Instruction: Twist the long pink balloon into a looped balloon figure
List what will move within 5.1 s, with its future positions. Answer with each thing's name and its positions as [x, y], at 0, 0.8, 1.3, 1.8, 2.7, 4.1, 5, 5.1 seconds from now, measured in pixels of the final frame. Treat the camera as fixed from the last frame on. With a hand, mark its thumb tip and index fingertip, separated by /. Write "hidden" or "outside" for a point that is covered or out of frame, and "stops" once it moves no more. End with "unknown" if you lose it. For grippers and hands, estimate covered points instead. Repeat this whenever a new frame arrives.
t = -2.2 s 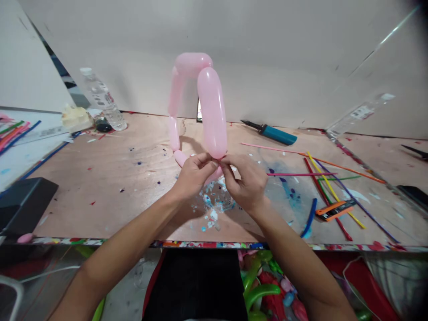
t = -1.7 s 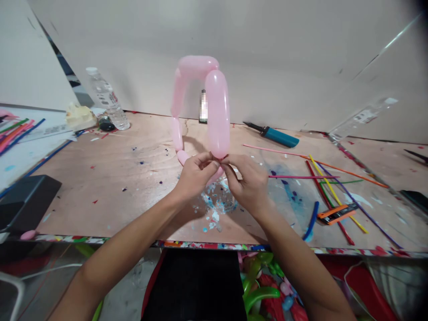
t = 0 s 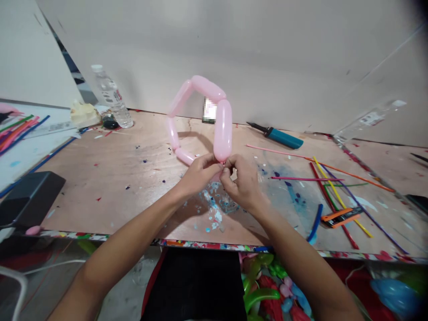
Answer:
long pink twisted balloon: [202, 120] [226, 116] [231, 120] [214, 118] [220, 112] [215, 128] [205, 132] [202, 133]
left hand: [225, 166]/[228, 167] [223, 166]/[219, 179] [224, 167]/[223, 175] [223, 170]/[227, 168] [224, 167]/[226, 166] [221, 169]/[224, 167] [219, 172]/[222, 174] [220, 174]/[223, 176]
right hand: [226, 170]/[225, 171] [233, 167]/[234, 168] [233, 167]/[235, 168] [230, 168]/[231, 172] [227, 173]/[229, 175] [228, 171]/[231, 173] [222, 173]/[223, 175] [222, 174]/[225, 177]

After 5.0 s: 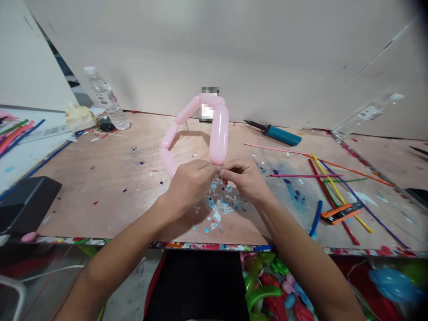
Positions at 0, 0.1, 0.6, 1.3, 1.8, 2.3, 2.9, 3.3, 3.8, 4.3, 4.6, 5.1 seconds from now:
long pink twisted balloon: [199, 132] [196, 132] [196, 134] [185, 155] [185, 155] [186, 161] [182, 157] [190, 165] [180, 169] [173, 174] [186, 154] [196, 148]
left hand: [215, 172]/[218, 174] [216, 173]/[219, 176] [215, 173]/[220, 170] [211, 173]/[216, 173] [210, 172]/[214, 173] [214, 173]/[217, 175] [206, 172]/[207, 175] [215, 173]/[220, 173] [213, 167]/[218, 167] [222, 178]/[227, 163] [218, 174]/[224, 169] [216, 170]/[220, 167]
right hand: [218, 172]/[219, 175] [218, 174]/[222, 177] [220, 172]/[219, 174] [225, 169]/[225, 173] [218, 175]/[211, 171] [223, 175]/[214, 173] [237, 165]/[234, 166] [219, 176]/[214, 172] [219, 175]/[211, 173] [225, 173]/[217, 171] [225, 175]/[218, 172] [233, 171]/[234, 175]

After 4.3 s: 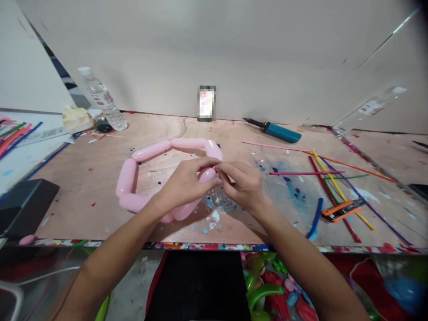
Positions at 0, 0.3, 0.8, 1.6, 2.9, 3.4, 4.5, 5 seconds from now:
long pink twisted balloon: [170, 174] [182, 154] [192, 148] [182, 138] [198, 151] [191, 112] [200, 125] [188, 133]
left hand: [219, 177]/[224, 162] [215, 173]/[221, 168] [213, 169]/[217, 166] [211, 171]/[221, 164] [185, 152]/[193, 152] [193, 138]/[198, 140] [199, 144]/[199, 132] [180, 141]/[189, 142]
right hand: [222, 173]/[214, 170] [222, 174]/[215, 172] [231, 170]/[231, 175] [214, 170]/[213, 171] [203, 180]/[199, 168] [194, 181]/[187, 172] [186, 158]/[183, 154] [177, 159]/[173, 159]

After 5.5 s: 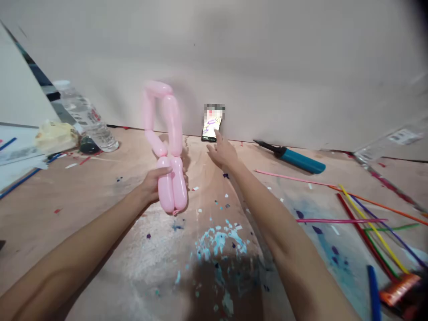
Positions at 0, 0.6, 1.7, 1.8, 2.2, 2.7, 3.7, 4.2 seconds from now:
long pink twisted balloon: [167, 152] [179, 161] [189, 127] [190, 153] [207, 235] outside hidden hidden
left hand: [173, 170]/[184, 170] [171, 174]/[184, 171] [171, 169]/[176, 150] [172, 194]/[182, 175] [182, 268]/[198, 258] [227, 267]/[253, 264] unknown
right hand: [209, 145]/[216, 130] [211, 137]/[218, 119] [203, 167]/[198, 146] [191, 194]/[162, 182] [225, 245]/[214, 226] outside unknown

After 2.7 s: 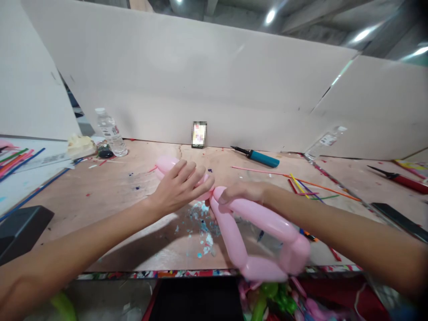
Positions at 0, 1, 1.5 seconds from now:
long pink twisted balloon: [231, 214] [229, 161] [189, 213]
left hand: [202, 187]/[212, 185] [207, 103]/[212, 105] unknown
right hand: [220, 204]/[212, 212] [222, 159]/[210, 152] [177, 220]/[175, 198]

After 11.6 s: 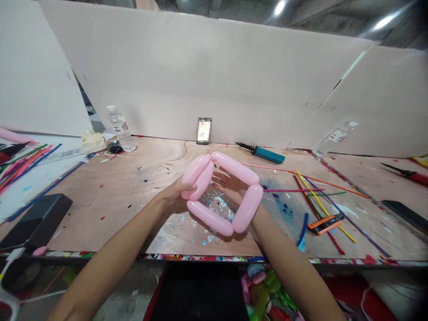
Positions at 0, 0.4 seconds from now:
long pink twisted balloon: [221, 192] [211, 166]
left hand: [201, 186]/[209, 175] [204, 185]/[186, 151]
right hand: [234, 166]/[219, 170] [253, 161]/[248, 166]

